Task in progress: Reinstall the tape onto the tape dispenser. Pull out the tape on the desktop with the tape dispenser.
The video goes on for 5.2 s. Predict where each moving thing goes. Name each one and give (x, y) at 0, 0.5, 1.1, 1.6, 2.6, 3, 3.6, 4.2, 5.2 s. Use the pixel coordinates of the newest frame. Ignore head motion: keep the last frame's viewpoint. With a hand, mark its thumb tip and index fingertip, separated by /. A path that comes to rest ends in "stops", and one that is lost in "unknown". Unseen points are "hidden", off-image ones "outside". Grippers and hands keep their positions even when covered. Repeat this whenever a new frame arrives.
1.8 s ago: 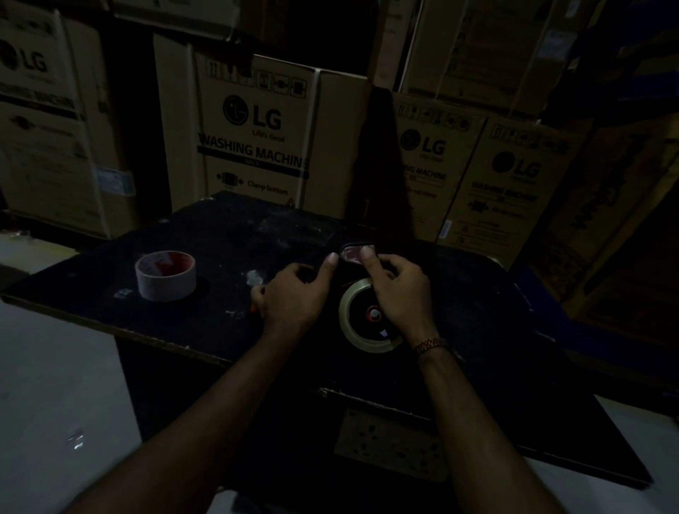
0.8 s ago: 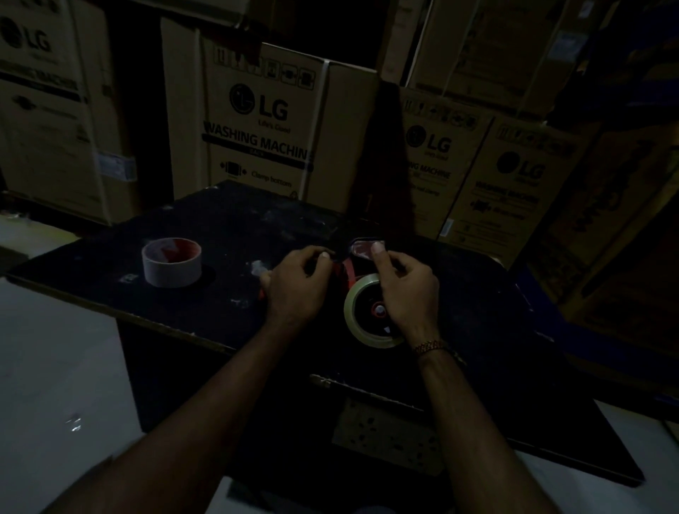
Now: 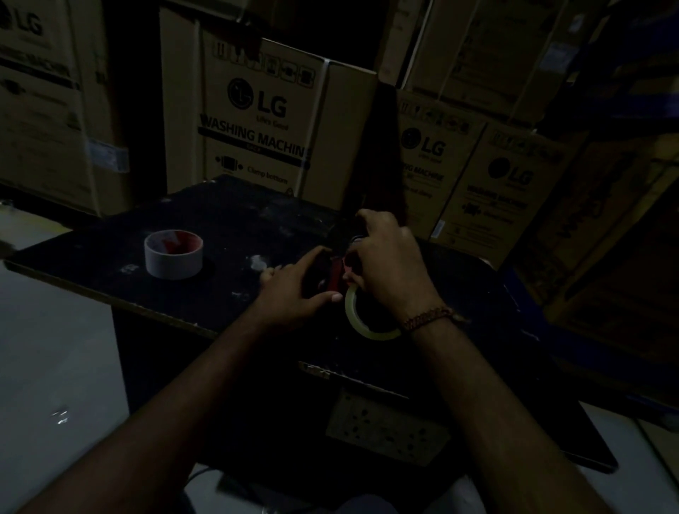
red tape dispenser with clear tape roll: (350, 286) (347, 286) (342, 285) (342, 285) (354, 281) (357, 282) (358, 280) (363, 283) (428, 360)
left hand: (344, 292)/(330, 246) (342, 290)/(329, 246) (339, 289)/(322, 243) (338, 288)/(321, 238) (343, 287)/(322, 237) (345, 288)/(326, 235) (344, 285)/(328, 250) (351, 292)/(340, 259) (406, 386)/(422, 391)
right hand: (351, 272)/(354, 255) (346, 262)/(356, 259) (340, 245)/(353, 249) (339, 225)/(343, 227) (375, 200)/(367, 205) (387, 197)/(384, 198) (402, 238)/(398, 232) (423, 270)/(429, 274) (417, 402)/(379, 382)

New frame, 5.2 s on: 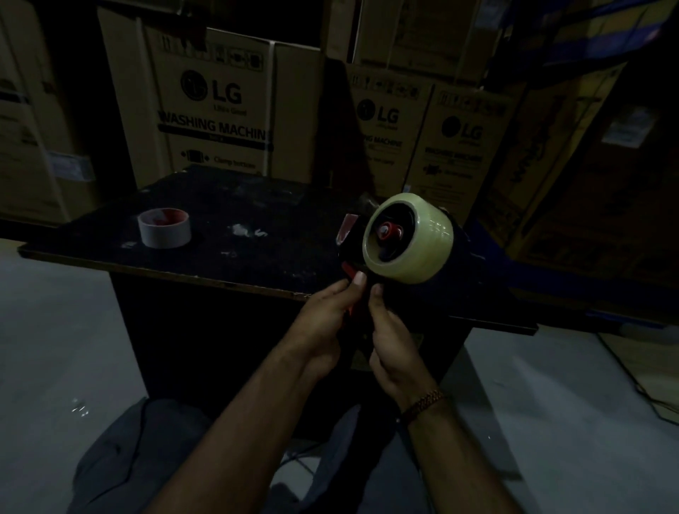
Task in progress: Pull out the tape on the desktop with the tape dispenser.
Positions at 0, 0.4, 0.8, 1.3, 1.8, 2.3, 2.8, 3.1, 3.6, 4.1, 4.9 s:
red tape dispenser with clear tape roll: (377, 258) (384, 259) (397, 290) (387, 328) (383, 348) (376, 365) (385, 364) (380, 355) (375, 353) (380, 349) (374, 352)
left hand: (363, 278)/(377, 283) (356, 261)/(370, 280) (373, 230)/(375, 250) (370, 265)/(366, 269) (370, 281)/(363, 284) (371, 283)/(359, 284) (372, 283)/(356, 277) stops
right hand: (371, 284)/(345, 282) (383, 286)/(358, 293) (398, 317)/(368, 333) (383, 355)/(359, 379) (380, 374)/(359, 392) (370, 394)/(362, 410) (383, 392)/(365, 413) (379, 381)/(369, 411) (377, 379)/(367, 414) (382, 377)/(366, 403) (382, 379)/(373, 412)

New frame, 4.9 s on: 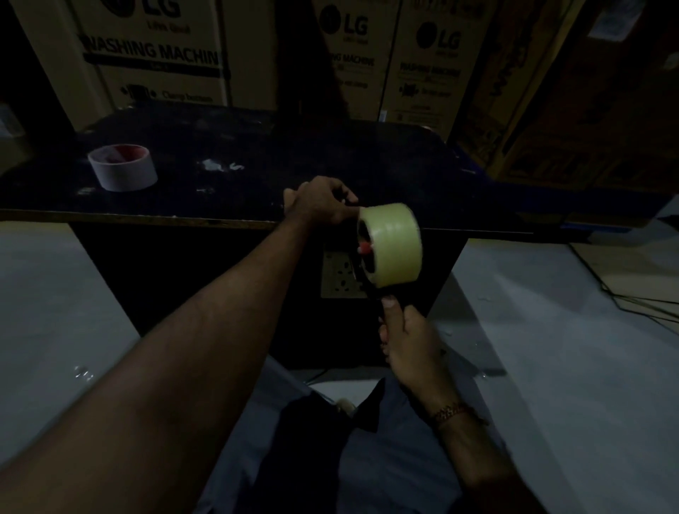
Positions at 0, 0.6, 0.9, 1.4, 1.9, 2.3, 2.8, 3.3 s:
red tape dispenser with clear tape roll: (379, 271) (398, 285) (388, 310) (405, 284) (413, 206) (387, 154) (342, 130) (337, 132)
left hand: (364, 206)/(351, 202) (370, 206)/(350, 203) (369, 205)/(349, 203) (359, 200)/(349, 199) (314, 157)/(314, 153) (328, 129)/(328, 126) (309, 118)/(312, 120) (305, 132)/(301, 125)
right hand: (389, 295)/(383, 328) (406, 300)/(394, 337) (394, 328)/(384, 362) (416, 303)/(398, 337) (402, 227)/(412, 254) (376, 167)/(385, 199) (336, 139)/(341, 162) (332, 141)/(344, 171)

